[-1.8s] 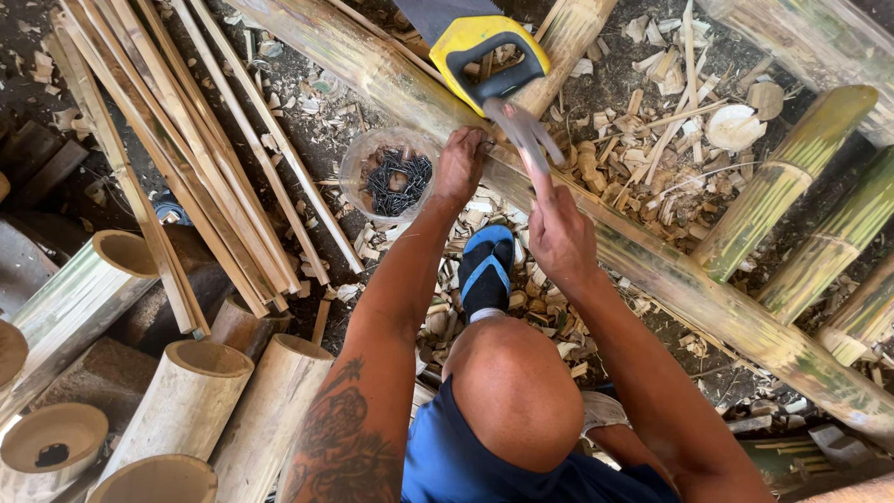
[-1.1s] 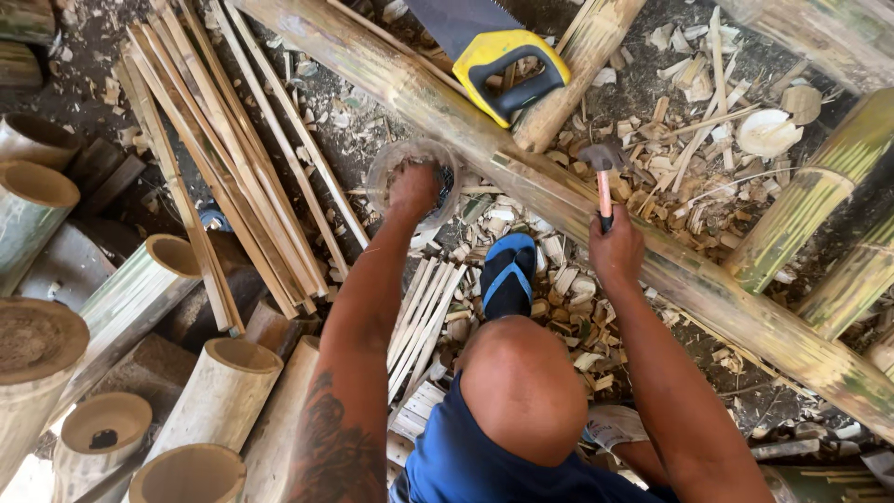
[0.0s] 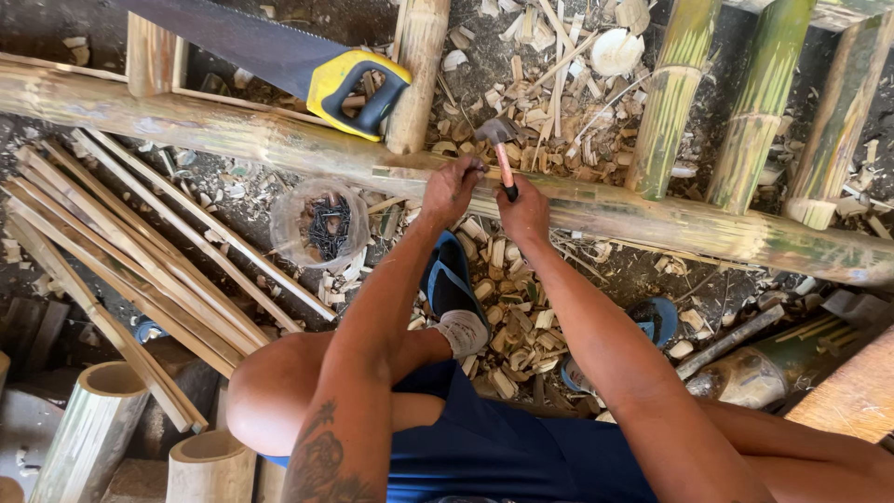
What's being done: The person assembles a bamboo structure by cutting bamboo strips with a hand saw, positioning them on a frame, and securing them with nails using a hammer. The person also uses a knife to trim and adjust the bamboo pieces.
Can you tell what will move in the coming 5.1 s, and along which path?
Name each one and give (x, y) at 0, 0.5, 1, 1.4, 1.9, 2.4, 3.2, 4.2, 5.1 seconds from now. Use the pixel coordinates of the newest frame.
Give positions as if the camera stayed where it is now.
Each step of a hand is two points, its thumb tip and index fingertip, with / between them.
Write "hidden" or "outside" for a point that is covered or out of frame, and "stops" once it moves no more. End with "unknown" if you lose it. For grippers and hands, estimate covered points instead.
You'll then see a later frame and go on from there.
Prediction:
claw hammer: (504, 162) (528, 174) (524, 187) (518, 195) (525, 167) (529, 160) (533, 160) (555, 170) (542, 196)
thin bamboo strip: (468, 180) (472, 172) (475, 177) (475, 181) (456, 170) (423, 173) (423, 173) (430, 171) (423, 171)
left hand: (479, 172)/(480, 165) (484, 180)/(485, 174) (485, 182)/(482, 175) (484, 180)/(482, 173) (412, 180)/(422, 162) (361, 223)/(353, 228) (331, 246)/(331, 234) (499, 182)/(497, 179) (501, 190)/(498, 186)
right hand: (496, 191)/(503, 183) (537, 222)/(539, 170) (530, 229)/(531, 178) (533, 239)/(530, 185) (513, 191)/(521, 190) (514, 185)/(519, 189) (516, 186)/(518, 188) (561, 211)/(561, 192) (547, 235)/(556, 199)

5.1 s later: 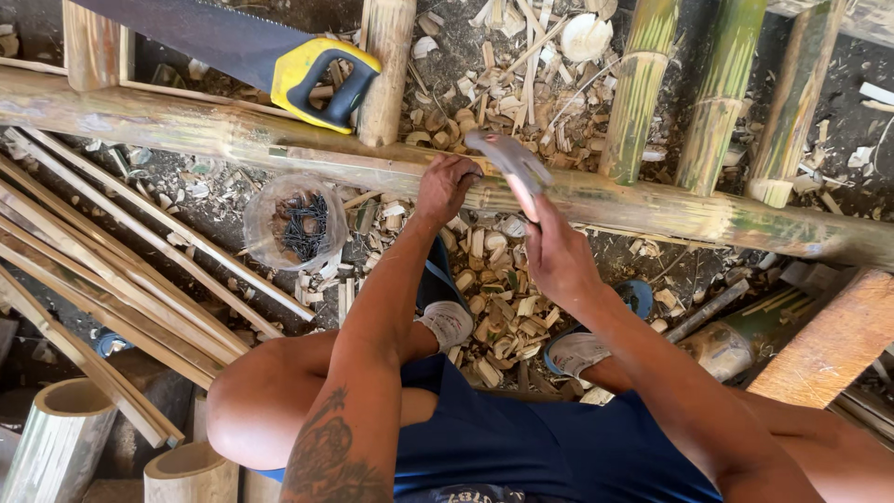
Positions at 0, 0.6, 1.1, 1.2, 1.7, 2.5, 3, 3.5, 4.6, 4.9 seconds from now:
claw hammer: (520, 187) (612, 153) (658, 163) (658, 164) (665, 104) (612, 108) (639, 15) (613, 126) (595, 95) (502, 98)
thin bamboo strip: (398, 165) (430, 151) (511, 146) (512, 147) (511, 142) (505, 133) (505, 133) (505, 137) (501, 130) (481, 122)
left hand: (478, 181)/(474, 177) (465, 159)/(493, 150) (555, 168)/(558, 161) (553, 166)/(551, 162) (549, 166)/(545, 168) (550, 170)/(548, 173) (551, 169)/(549, 176) (550, 169)/(544, 175) (548, 171)/(548, 154) (490, 216)/(495, 152)
right hand: (526, 226)/(534, 189) (610, 198)/(613, 172) (653, 197)/(659, 175) (653, 195)/(659, 174) (679, 125)/(671, 114) (622, 63)/(615, 71) (634, 45)/(629, 56) (630, 67)/(625, 78) (611, 106)/(595, 88) (521, 111)/(501, 92)

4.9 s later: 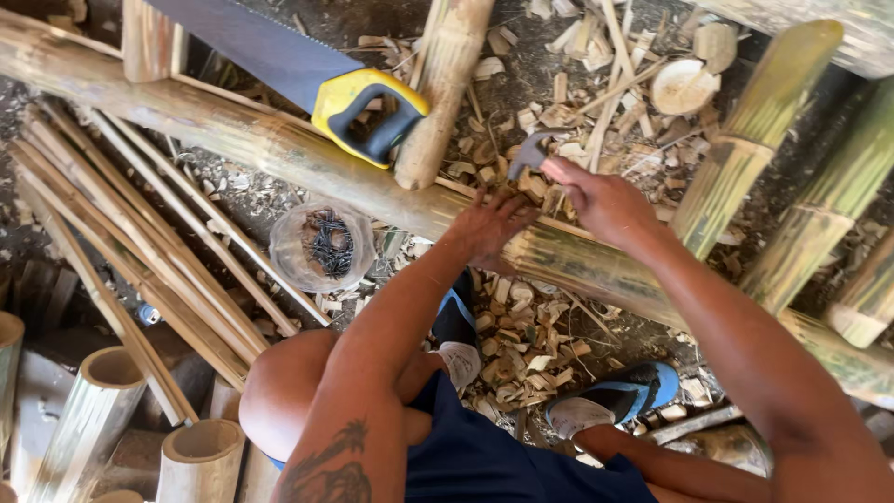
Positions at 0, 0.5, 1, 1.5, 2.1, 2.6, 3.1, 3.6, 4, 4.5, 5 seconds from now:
claw hammer: (552, 168) (507, 131) (560, 49) (495, 147) (479, 158) (602, 106) (656, 128) (598, 188) (601, 175) (679, 119) (592, 182)
thin bamboo strip: (514, 214) (520, 213) (532, 215) (530, 212) (529, 215) (540, 216) stops
left hand: (512, 283)/(535, 211) (514, 283)/(532, 211) (515, 285)/(532, 208) (514, 282)/(533, 207) (514, 281)/(534, 208) (519, 281)/(525, 202) stops
right hand: (569, 190)/(553, 159) (524, 147)/(513, 130) (543, 102)/(536, 96) (520, 152)/(514, 158) (501, 164)/(496, 166) (610, 123)/(611, 131) (649, 152)/(645, 153) (636, 182)/(615, 153) (619, 184)/(613, 179) (639, 156)/(636, 155) (617, 193)/(610, 185)

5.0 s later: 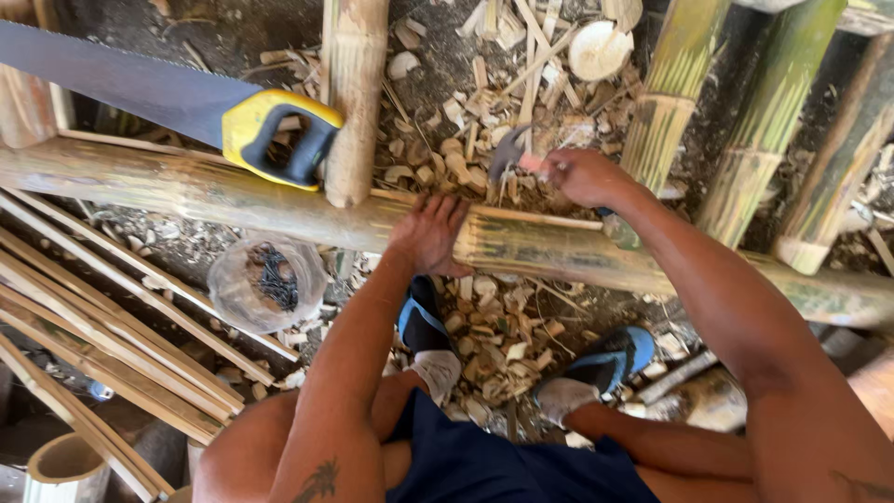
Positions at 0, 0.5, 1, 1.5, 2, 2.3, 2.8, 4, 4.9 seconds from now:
claw hammer: (529, 163) (540, 251) (547, 306) stops
thin bamboo strip: (487, 211) (486, 207) (516, 208) stops
pale bamboo strip: hidden hidden hidden (351, 387) (351, 387) (361, 374) (315, 292) (333, 353) hidden
pale flat bamboo strip: hidden hidden hidden hidden hidden hidden hidden (355, 394) (340, 246)
left hand: (474, 277)/(466, 201) (474, 275)/(465, 201) (390, 222)/(371, 204) (337, 375)/(335, 365) (361, 378)/(355, 362) (363, 376)/(361, 351) (317, 303)/(328, 288) (338, 380)/(330, 367) (363, 253)/(317, 230)
right hand: (557, 170)/(549, 163) (557, 264)/(553, 265) (505, 298)/(505, 288) (419, 280)/(412, 259) (431, 294)/(431, 273) (440, 301)/(438, 281) (465, 303)/(462, 286) (468, 321)/(471, 303) (451, 319)/(441, 286)

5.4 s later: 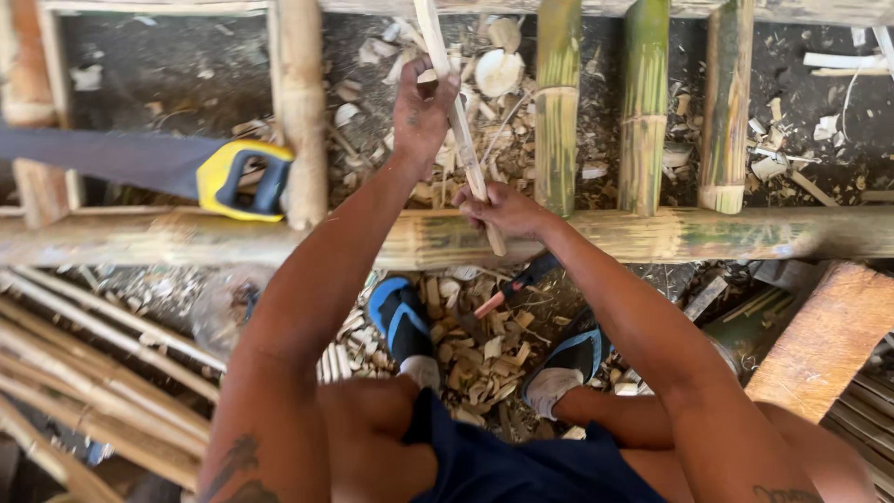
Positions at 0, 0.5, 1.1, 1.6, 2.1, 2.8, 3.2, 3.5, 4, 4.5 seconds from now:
yellow-handled hand saw: (168, 165) (168, 165) (168, 165) (168, 165) (168, 165) (168, 165) (168, 165) (168, 165) (132, 155) (243, 83)
pale flat bamboo strip: (457, 112) (524, 95) (539, 68) (536, 54) (538, 41) (537, 39) (537, 44) (525, 6) (134, 24) (45, 8)
left hand: (455, 72)/(439, 59) (523, 28)/(515, 17) (545, 45)/(538, 51) (542, 46)/(531, 40) (543, 40)/(529, 19) (543, 37)/(531, 14) (543, 37)/(532, 18) (532, 7)/outside (153, 22)/outside (56, 0)/outside
right hand: (466, 202)/(459, 202) (576, 63)/(577, 69) (579, 53)/(581, 55) (578, 51)/(580, 57) (577, 52)/(582, 57) (577, 50)/(580, 57) (578, 53)/(581, 58) (583, 70)/(586, 70) (297, 182)/(265, 178) (350, 146)/(332, 126)

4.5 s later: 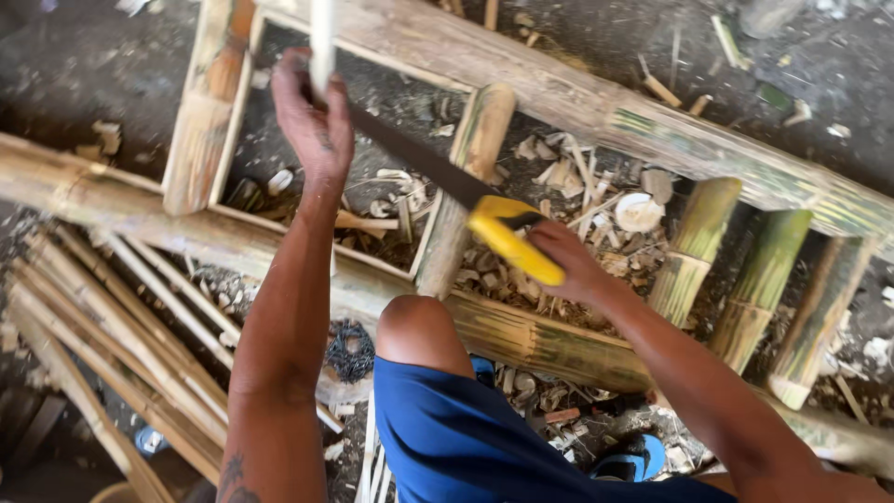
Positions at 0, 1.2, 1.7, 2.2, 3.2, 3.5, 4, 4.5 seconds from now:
yellow-handled hand saw: (444, 176) (667, 163) (659, 124) (663, 130) (621, 84) (660, 146) (648, 144) (634, 118)
pale flat bamboo strip: (323, 77) (556, 129) stops
left hand: (335, 72)/(318, 57) (601, 120)/(600, 102) (602, 118)/(603, 102) (601, 117)/(594, 105) (601, 122)/(586, 108) (603, 118)/(588, 104) (599, 119)/(588, 106) (597, 116)/(581, 103)
right hand: (519, 267)/(517, 250) (704, 277)/(710, 266) (695, 223)/(697, 208) (699, 229)/(700, 215) (653, 179)/(657, 177) (695, 247)/(696, 228) (680, 237)/(682, 227) (667, 217)/(669, 212)

